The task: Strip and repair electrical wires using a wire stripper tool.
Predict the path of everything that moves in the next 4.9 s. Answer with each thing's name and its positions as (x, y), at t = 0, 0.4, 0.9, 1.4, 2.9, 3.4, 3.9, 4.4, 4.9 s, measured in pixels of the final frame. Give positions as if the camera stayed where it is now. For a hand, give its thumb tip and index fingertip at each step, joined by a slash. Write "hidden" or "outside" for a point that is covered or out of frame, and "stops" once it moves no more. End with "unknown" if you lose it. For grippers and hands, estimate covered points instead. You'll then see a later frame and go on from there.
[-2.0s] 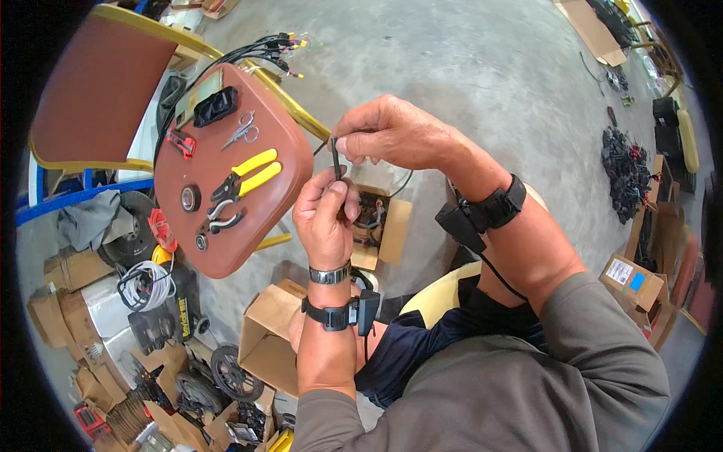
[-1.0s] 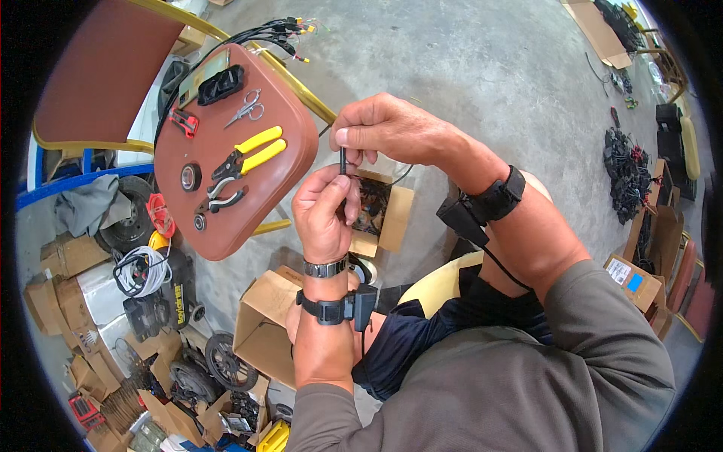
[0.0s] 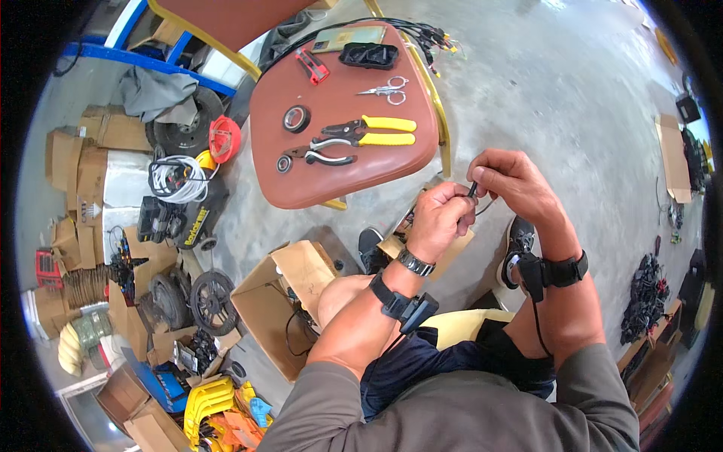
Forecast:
black cable: (472, 191) (471, 186) (438, 178) (447, 201) (484, 152) (482, 150) (496, 147) (487, 151) (494, 152)
left hand: (468, 200)/(474, 202) (466, 195)/(471, 196) (443, 184)/(445, 172) (431, 168)/(439, 162) (486, 159)/(484, 162) (479, 166)/(482, 176) (486, 172)/(490, 179) (485, 179)/(484, 186) (495, 175)/(492, 181)
right hand: (476, 173)/(471, 182) (474, 168)/(471, 175) (460, 173)/(459, 169) (449, 167)/(444, 156) (490, 138)/(489, 142) (493, 129)/(488, 137) (506, 117)/(505, 132) (492, 125)/(498, 133) (493, 122)/(498, 138)

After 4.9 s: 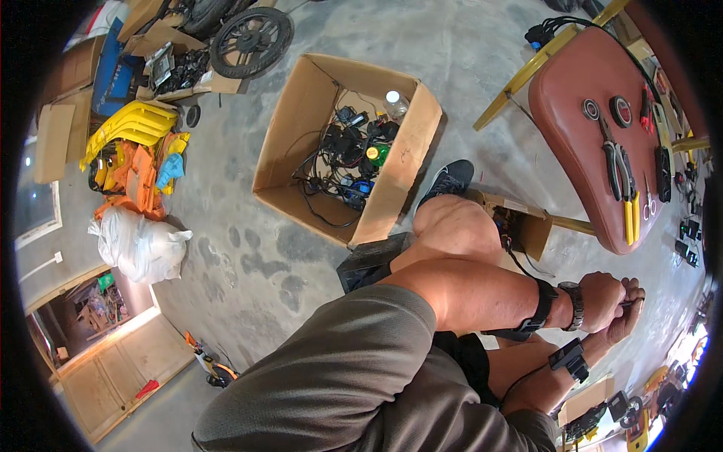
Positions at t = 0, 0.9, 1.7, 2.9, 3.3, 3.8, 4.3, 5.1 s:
black cable: (625, 304) (626, 298) (628, 297) (628, 291) (628, 290) (605, 287) (606, 261) (610, 218)
left hand: (614, 313)/(607, 308) (621, 306)/(614, 301) (622, 304)/(616, 303) (622, 281)/(624, 286) (625, 278)/(626, 287) (603, 288)/(598, 295) (602, 266)/(600, 270) (611, 218)/(607, 223)
right hand: (642, 299)/(630, 301) (647, 291)/(632, 297) (639, 298)/(628, 295) (641, 285)/(632, 278) (637, 282)/(629, 274) (619, 279)/(612, 277) (632, 261)/(622, 252) (633, 216)/(634, 211)

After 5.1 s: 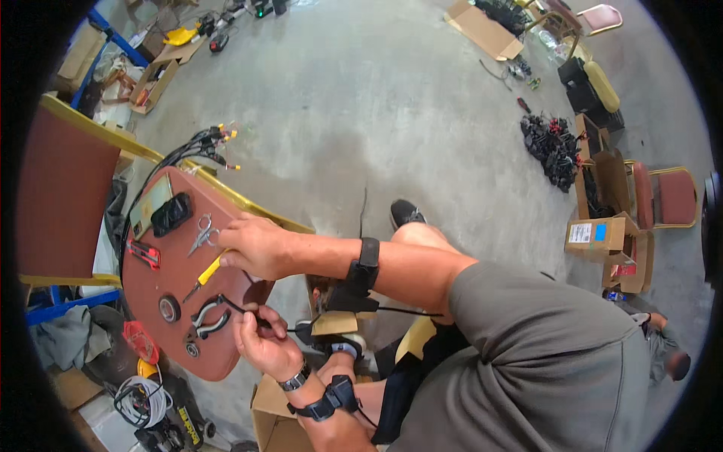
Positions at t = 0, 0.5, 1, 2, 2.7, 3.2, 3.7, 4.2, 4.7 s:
black cable: (244, 312) (247, 308) (325, 261) (274, 266) (274, 266) (281, 263) stops
yellow-handled wire stripper: (207, 275) (235, 286) (338, 251) (314, 236) (316, 242) (314, 243) (317, 243) (319, 242) (322, 246)
left hand: (243, 315)/(251, 305) (236, 306)/(240, 290) (326, 270)/(327, 257) (277, 273)/(278, 261) (279, 271)/(282, 261) (288, 266)/(292, 263) stops
right hand: (225, 263)/(223, 253) (252, 260)/(253, 267) (347, 273)/(326, 252) (330, 255)/(330, 257) (340, 249)/(334, 240) (346, 236)/(332, 229) (345, 237)/(337, 228) stops

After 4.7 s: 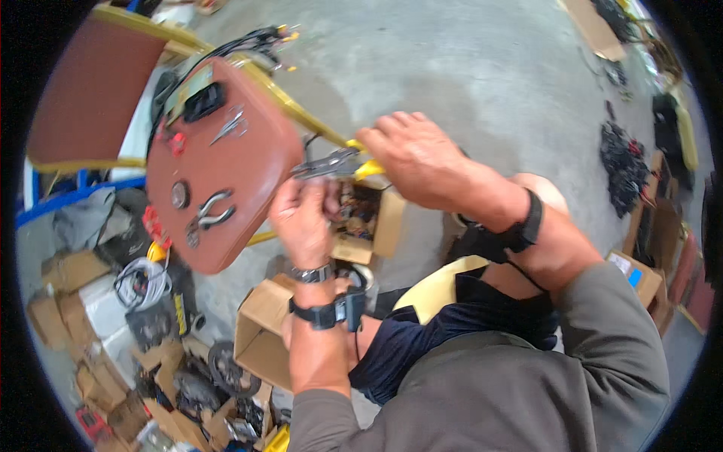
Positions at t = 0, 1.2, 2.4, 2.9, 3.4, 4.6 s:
black cable: (307, 169) (358, 213) (325, 168) (337, 181) (310, 160) (311, 161)
yellow-handled wire stripper: (351, 162) (359, 175) (355, 159) (348, 162) (351, 157) (353, 159)
left hand: (314, 174)/(320, 173) (351, 229)/(354, 206) (323, 181)/(329, 184) (332, 193)/(344, 186) (311, 167)/(315, 171) (313, 169)/(318, 172)
right hand: (385, 160)/(377, 145) (358, 157)/(336, 142) (378, 159)/(362, 143) (364, 151)/(337, 134) (376, 167)/(383, 149) (379, 164)/(383, 152)

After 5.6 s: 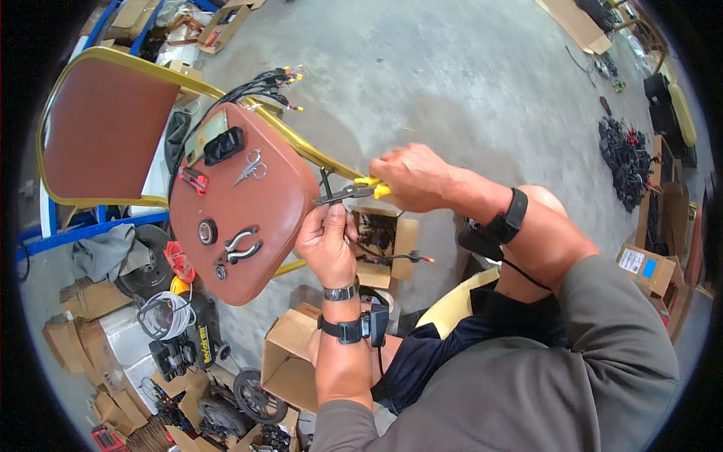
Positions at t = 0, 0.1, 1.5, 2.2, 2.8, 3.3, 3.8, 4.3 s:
black cable: (331, 199) (327, 193) (317, 200) (336, 207) (348, 194) (374, 196) (348, 173) (361, 167)
yellow-handled wire stripper: (360, 189) (362, 192) (356, 197) (364, 195) (372, 195) (380, 188) (382, 178) (394, 155)
left hand: (336, 206)/(340, 209) (330, 200)/(333, 202) (320, 210)/(327, 217) (339, 220)/(347, 218) (350, 206)/(354, 209) (370, 208)/(381, 209) (351, 186)/(358, 185) (368, 183)/(371, 181)
right hand: (380, 197)/(385, 179) (380, 211)/(394, 189) (374, 212)/(384, 191) (378, 189)/(374, 177) (394, 195)/(384, 185) (385, 181)/(368, 170) (402, 185)/(397, 170) (393, 158)/(384, 150)

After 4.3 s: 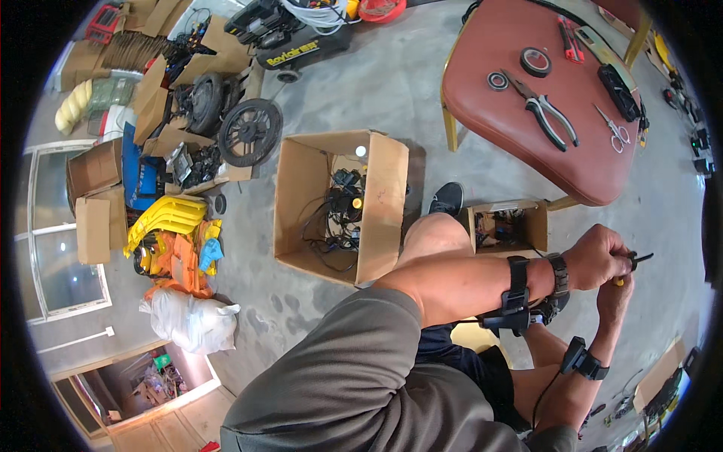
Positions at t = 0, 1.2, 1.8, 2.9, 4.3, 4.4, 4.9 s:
black cable: (635, 261) (610, 252) (582, 158) (605, 204) (620, 239) stops
yellow-handled wire stripper: (625, 271) (608, 246) (613, 183) (584, 133) stops
left hand: (624, 267)/(623, 267) (604, 252)/(604, 252) (578, 160)/(582, 163) (597, 205)/(603, 203) (614, 236)/(615, 243) (613, 236)/(615, 242) (610, 241)/(611, 249)
right hand: (611, 261)/(614, 249) (607, 239)/(622, 214) (601, 204)/(613, 188) (627, 203)/(616, 197) (636, 238)/(625, 233) (634, 237)/(624, 233) (630, 236)/(623, 234)

